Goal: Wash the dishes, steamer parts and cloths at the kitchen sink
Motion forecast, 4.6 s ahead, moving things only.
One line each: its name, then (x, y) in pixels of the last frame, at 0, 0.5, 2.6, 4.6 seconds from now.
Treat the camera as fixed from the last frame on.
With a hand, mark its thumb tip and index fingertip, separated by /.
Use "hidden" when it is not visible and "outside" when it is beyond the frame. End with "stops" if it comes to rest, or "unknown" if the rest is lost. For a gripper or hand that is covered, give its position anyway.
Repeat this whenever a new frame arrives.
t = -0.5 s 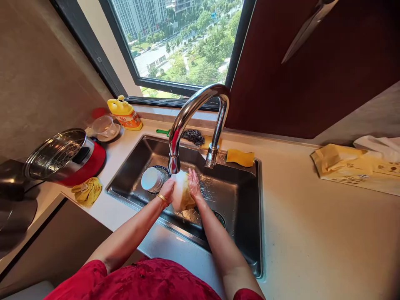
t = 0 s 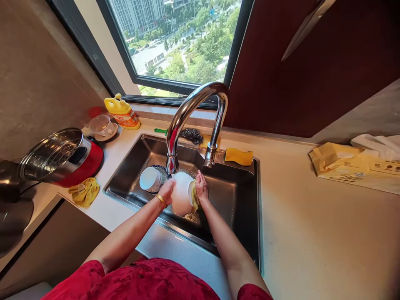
yellow dishcloth: (194, 196) hidden hidden (182, 196)
blue and white patterned plate: (182, 193) (186, 189) (209, 204) (288, 188)
left hand: (181, 181)/(180, 181) (194, 209)/(198, 201) (180, 201)/(182, 188) (182, 184)/(184, 180)
right hand: (197, 175)/(196, 171) (196, 187)/(195, 186) (227, 211)/(225, 199) (176, 185)/(173, 189)

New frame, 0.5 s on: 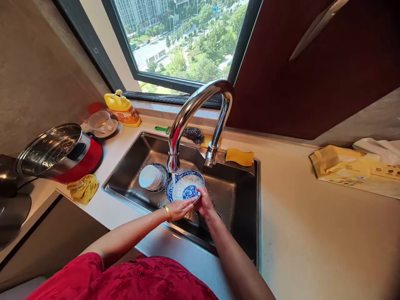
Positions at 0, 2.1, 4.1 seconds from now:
blue and white patterned plate: (186, 188) (209, 203) (288, 189)
left hand: (193, 208)/(198, 200) (179, 200)/(181, 187) (182, 183)/(183, 179)
right hand: (196, 186)/(194, 185) (226, 211)/(224, 199) (176, 184)/(172, 188)

